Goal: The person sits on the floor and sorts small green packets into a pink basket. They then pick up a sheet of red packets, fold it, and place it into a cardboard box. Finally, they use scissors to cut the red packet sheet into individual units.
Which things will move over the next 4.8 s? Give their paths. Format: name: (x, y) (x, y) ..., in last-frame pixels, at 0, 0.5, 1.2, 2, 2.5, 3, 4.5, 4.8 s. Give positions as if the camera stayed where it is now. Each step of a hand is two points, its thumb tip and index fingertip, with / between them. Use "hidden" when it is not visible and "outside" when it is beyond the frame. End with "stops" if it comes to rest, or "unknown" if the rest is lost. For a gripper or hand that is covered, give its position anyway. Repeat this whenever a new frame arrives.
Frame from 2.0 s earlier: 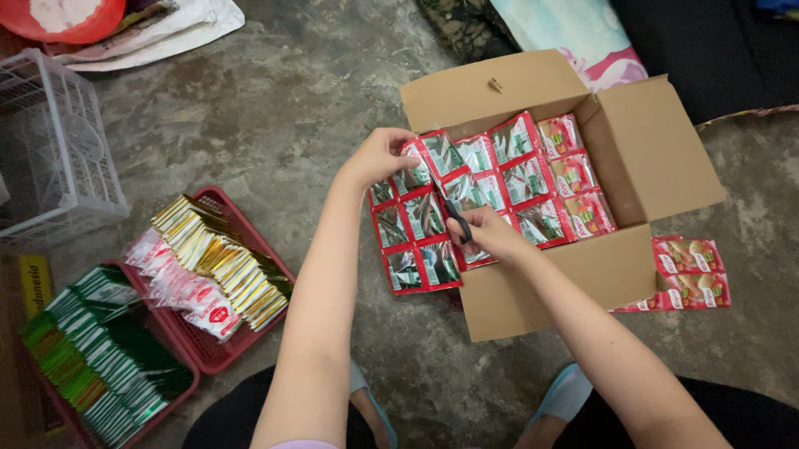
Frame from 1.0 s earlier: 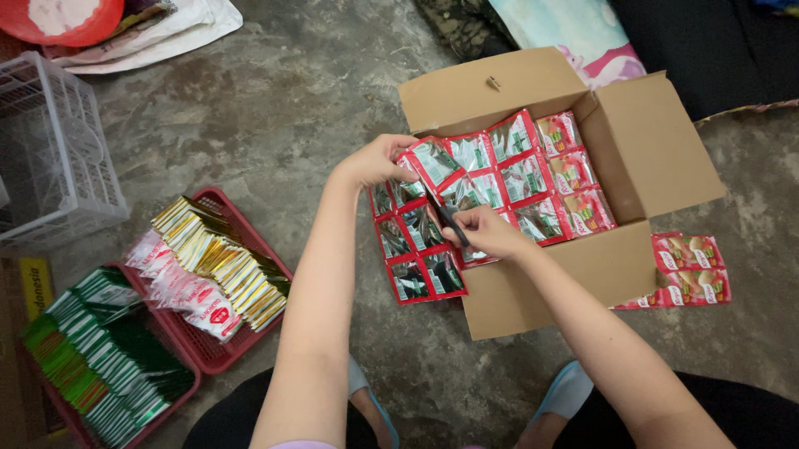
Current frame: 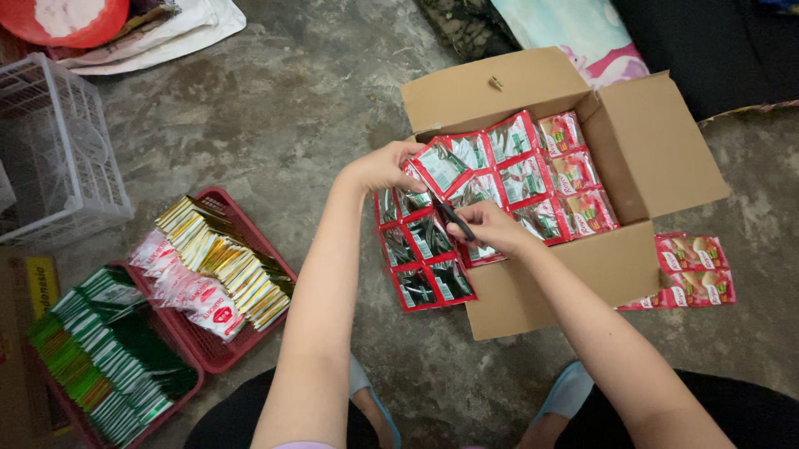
small sheet of red packets: (421, 247) (421, 248) (413, 259) (328, 272) (350, 269) (351, 261) (360, 264) (364, 260)
left hand: (422, 192)/(442, 158) (419, 193)/(437, 160) (402, 201)/(403, 192) (394, 200)/(363, 162) (377, 214)/(376, 213) (348, 243)/(366, 254) (238, 250)/(208, 260) (336, 276)/(323, 276)
right hand: (449, 229)/(443, 231) (448, 231)/(446, 235) (449, 221)/(455, 233) (441, 223)/(461, 236) (434, 227)/(461, 238) (436, 226)/(462, 234) (442, 220)/(468, 231) (444, 218)/(470, 227)

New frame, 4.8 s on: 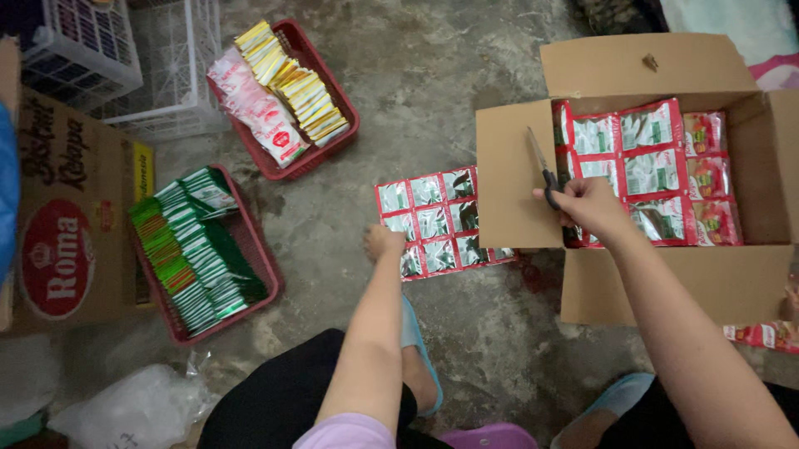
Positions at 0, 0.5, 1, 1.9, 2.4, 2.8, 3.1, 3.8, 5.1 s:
black-handled scissors: (547, 176) (541, 177) (556, 182) (654, 218) (560, 226) (507, 258) (544, 246) (562, 250) (568, 292)
small sheet of red packets: (443, 222) (399, 224) (421, 259) stops
long sheet of red packets: (623, 172) (623, 172) (623, 172) (608, 170) (524, 185) (499, 184) (503, 182) (547, 171) (565, 185)
left hand: (397, 234)/(383, 232) (336, 230)/(331, 227) (439, 159)/(427, 142) (560, 147)/(554, 131) (435, 161)/(436, 153) (399, 180)/(396, 157) (383, 181)/(386, 159) (512, 228)/(501, 231) (533, 250)/(531, 232)
right hand: (542, 195)/(567, 211) (534, 196)/(564, 212) (551, 194)/(555, 210) (642, 228)/(648, 247) (557, 242)/(576, 246) (506, 276)/(528, 265) (538, 264)/(566, 259) (555, 269)/(577, 277) (581, 303)/(557, 322)

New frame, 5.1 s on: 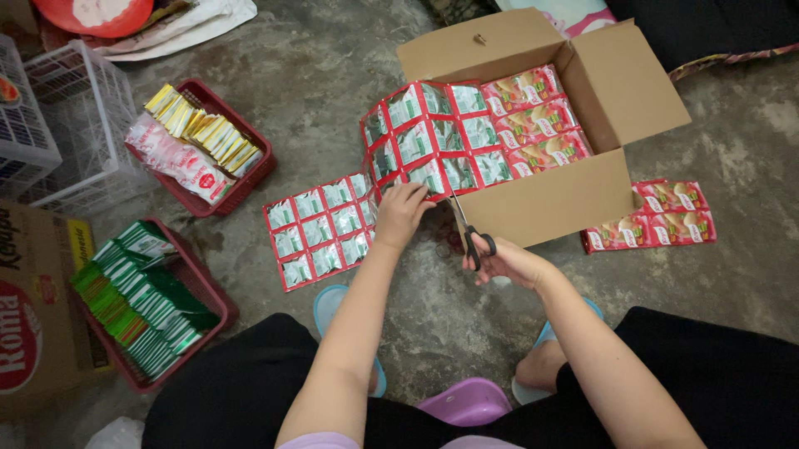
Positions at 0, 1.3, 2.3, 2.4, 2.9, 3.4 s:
black-handled scissors: (467, 229) (464, 226) (461, 218) (458, 216) stops
left hand: (432, 205)/(424, 189) (434, 203)/(435, 193) stops
right hand: (476, 234)/(468, 259) (473, 231)/(466, 254) (462, 225)/(465, 247) (460, 226)/(464, 248) (457, 224)/(463, 249) (452, 226)/(465, 248)

